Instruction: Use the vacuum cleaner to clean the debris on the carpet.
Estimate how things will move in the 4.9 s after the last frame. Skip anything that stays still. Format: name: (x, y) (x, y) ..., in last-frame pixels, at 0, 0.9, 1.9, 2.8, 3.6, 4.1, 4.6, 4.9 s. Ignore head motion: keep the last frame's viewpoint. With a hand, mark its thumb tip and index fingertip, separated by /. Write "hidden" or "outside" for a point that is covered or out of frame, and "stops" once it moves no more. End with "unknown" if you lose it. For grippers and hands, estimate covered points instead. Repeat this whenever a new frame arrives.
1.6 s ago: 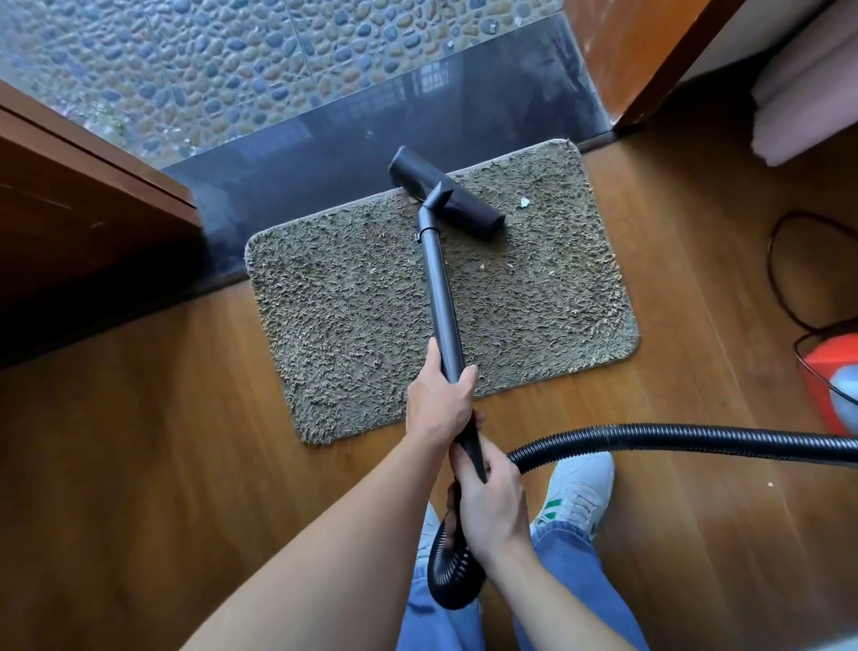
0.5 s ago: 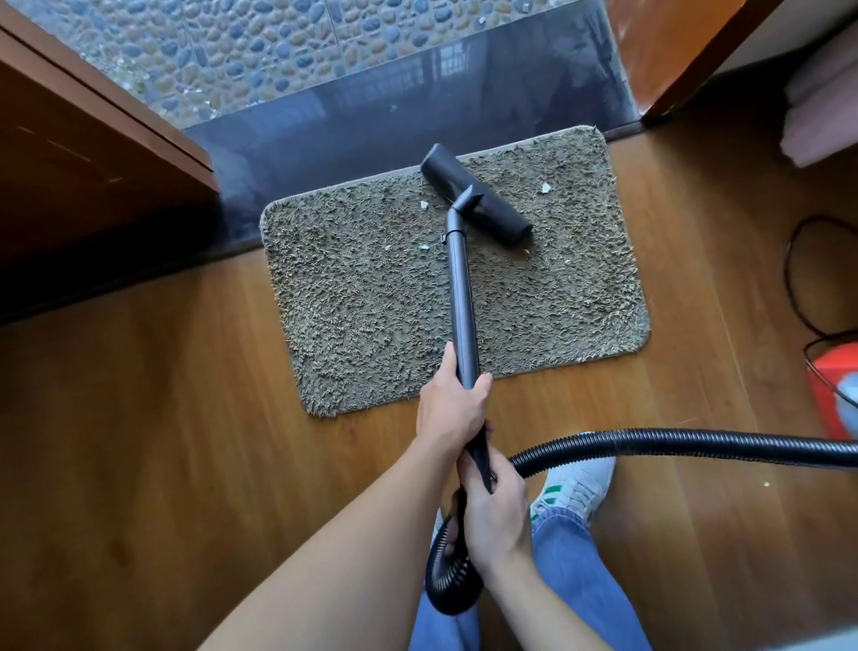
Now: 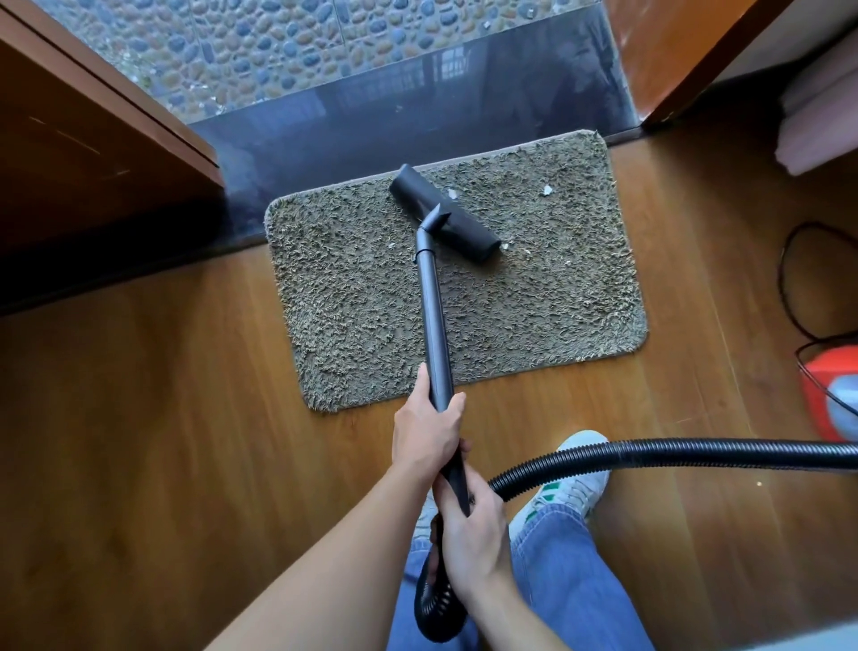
black vacuum wand with hose and floor nozzle: (436, 342) (454, 306) (415, 422) (411, 415) (442, 455) (411, 346) (398, 422) (400, 366)
left hand: (461, 395)/(432, 360) (478, 353)/(446, 322) (448, 479)/(411, 444) (443, 467)/(412, 434) (479, 506)/(435, 473) (445, 388)/(421, 372) (437, 476)/(403, 447) (429, 417)/(406, 389)
right hand: (440, 477)/(430, 469) (457, 424)/(449, 429) (431, 582)/(432, 539) (431, 563)/(433, 530) (477, 613)/(469, 593) (426, 466)/(425, 487) (435, 571)/(434, 562) (414, 502)/(414, 496)

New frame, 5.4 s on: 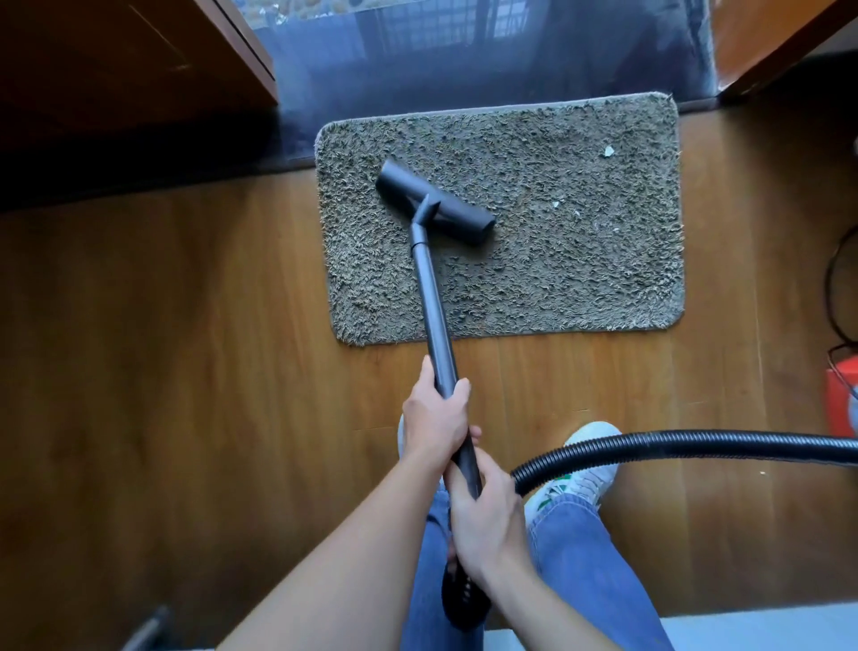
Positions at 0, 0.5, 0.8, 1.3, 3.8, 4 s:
black vacuum wand with hose and floor nozzle: (437, 333) (449, 325) (467, 260) (434, 334) (584, 305) (601, 285)
left hand: (462, 383)/(438, 359) (472, 374)/(448, 352) (487, 307)/(474, 306) (461, 386)/(437, 362) (586, 354)/(552, 319) (599, 333)/(571, 305)
right hand: (451, 458)/(446, 462) (462, 448)/(456, 438) (472, 369)/(466, 390) (447, 465)/(443, 446) (577, 420)/(565, 414) (591, 398)/(573, 399)

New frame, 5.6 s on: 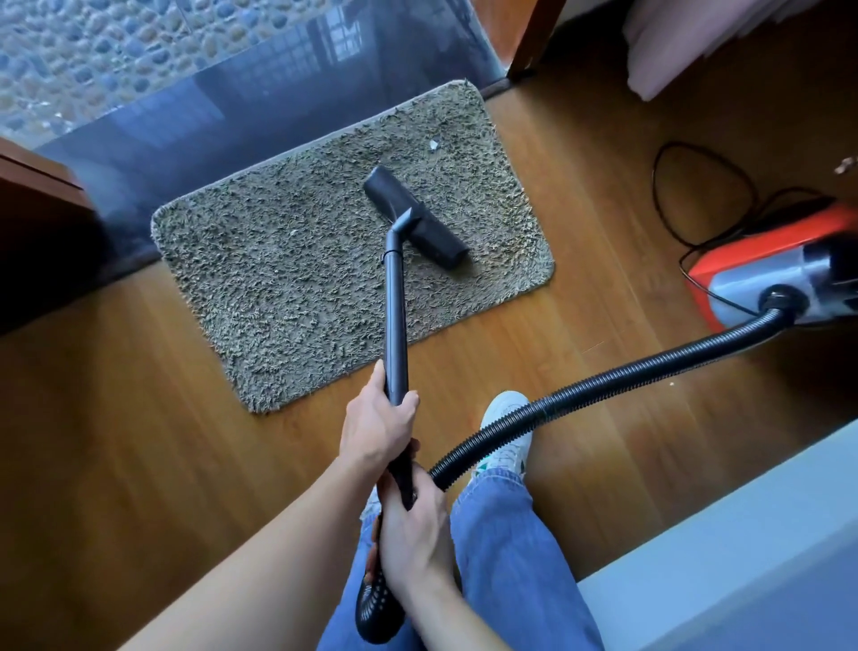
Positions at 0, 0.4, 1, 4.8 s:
black vacuum wand with hose and floor nozzle: (395, 342) (431, 333) (453, 315) (304, 359)
left hand: (409, 390)/(396, 366) (445, 386)/(419, 348) (467, 367)/(441, 335) (351, 401)/(309, 376)

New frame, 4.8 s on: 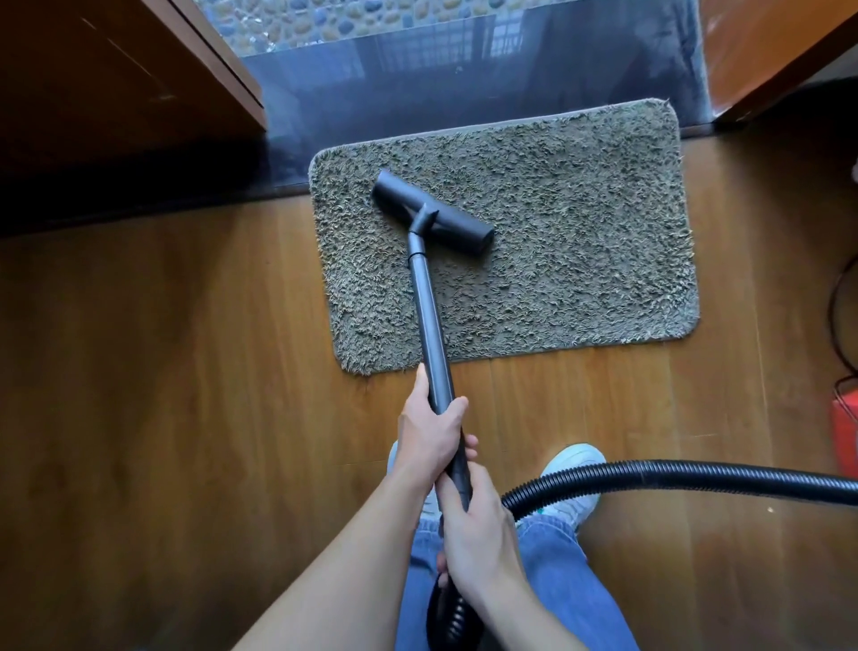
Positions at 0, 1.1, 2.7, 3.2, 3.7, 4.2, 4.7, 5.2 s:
black vacuum wand with hose and floor nozzle: (433, 345) (433, 331) (422, 358) (425, 350) (434, 364) (417, 381) (460, 417) (608, 360)
left hand: (462, 403)/(422, 360) (461, 390)/(423, 350) (445, 420)/(420, 383) (444, 406)/(424, 380) (453, 421)/(430, 388) (442, 431)/(423, 411) (481, 480)/(457, 442) (621, 423)/(597, 391)
right hand: (440, 469)/(440, 467) (438, 461)/(431, 466) (429, 490)/(422, 485) (422, 475)/(413, 500) (436, 494)/(426, 515) (427, 502)/(424, 516) (456, 557)/(448, 579) (591, 476)/(571, 487)

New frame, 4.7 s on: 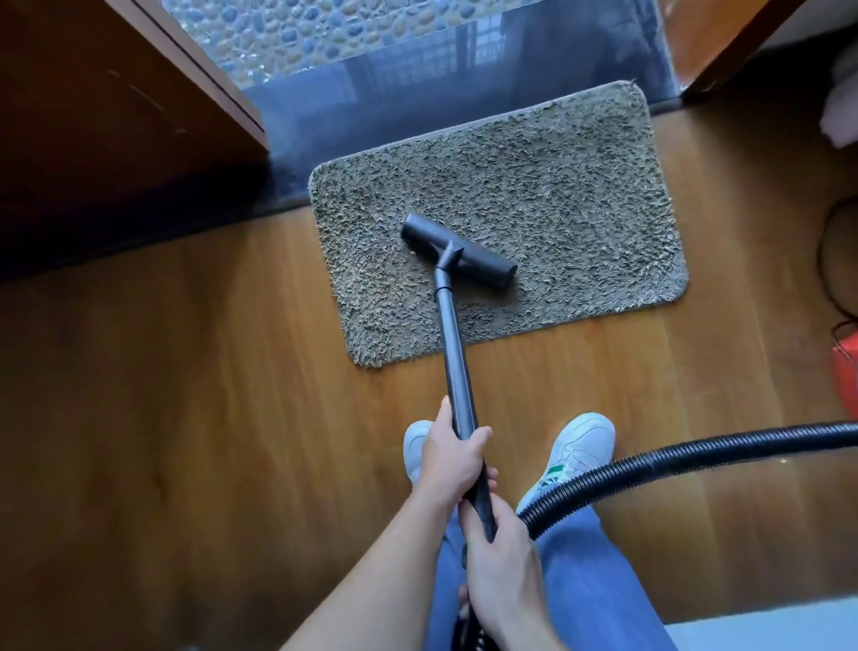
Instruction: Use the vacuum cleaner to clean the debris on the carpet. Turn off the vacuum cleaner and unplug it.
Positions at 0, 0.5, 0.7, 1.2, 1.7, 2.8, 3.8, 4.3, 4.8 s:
black vacuum wand with hose and floor nozzle: (459, 378) (588, 313) (631, 289) (777, 268) outside outside outside outside outside
red and grey canister vacuum cleaner: (847, 373) (847, 373) (847, 373) (847, 373) (847, 373) (847, 373) (847, 373) (847, 373) outside
left hand: (484, 435)/(461, 406) (608, 370)/(584, 346) (651, 346)/(610, 320) (819, 367)/(801, 327) outside outside outside outside outside
right hand: (463, 495)/(457, 515) (580, 415)/(564, 428) (626, 383)/(610, 407) (783, 382)/(782, 403) outside outside outside outside outside

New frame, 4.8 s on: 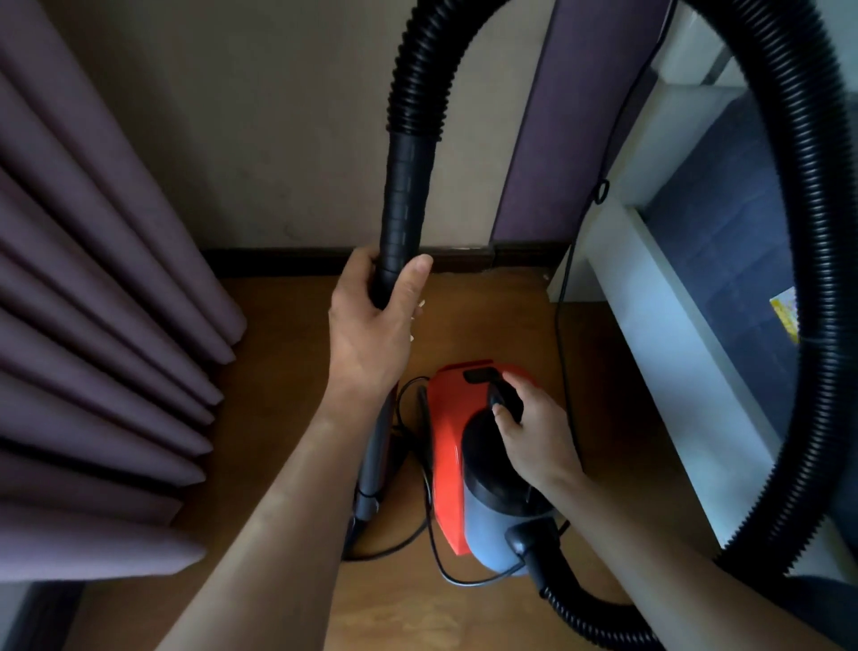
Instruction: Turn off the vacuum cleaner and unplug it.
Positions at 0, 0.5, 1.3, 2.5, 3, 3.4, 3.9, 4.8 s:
black vacuum wand with hose and floor nozzle: (385, 369) (369, 317) (393, 222) outside outside outside outside (417, 56)
red and grey canister vacuum cleaner: (489, 467) (469, 395) (459, 296) (464, 256) stops
black power plug with cord: hidden hidden hidden outside outside outside outside (543, 69)
left hand: (417, 256)/(407, 265) (394, 227)/(383, 222) (396, 149)/(393, 143) outside outside outside outside outside
right hand: (497, 407)/(506, 372) (476, 336)/(480, 310) (444, 253)/(443, 242) outside outside outside outside (534, 99)/(522, 88)

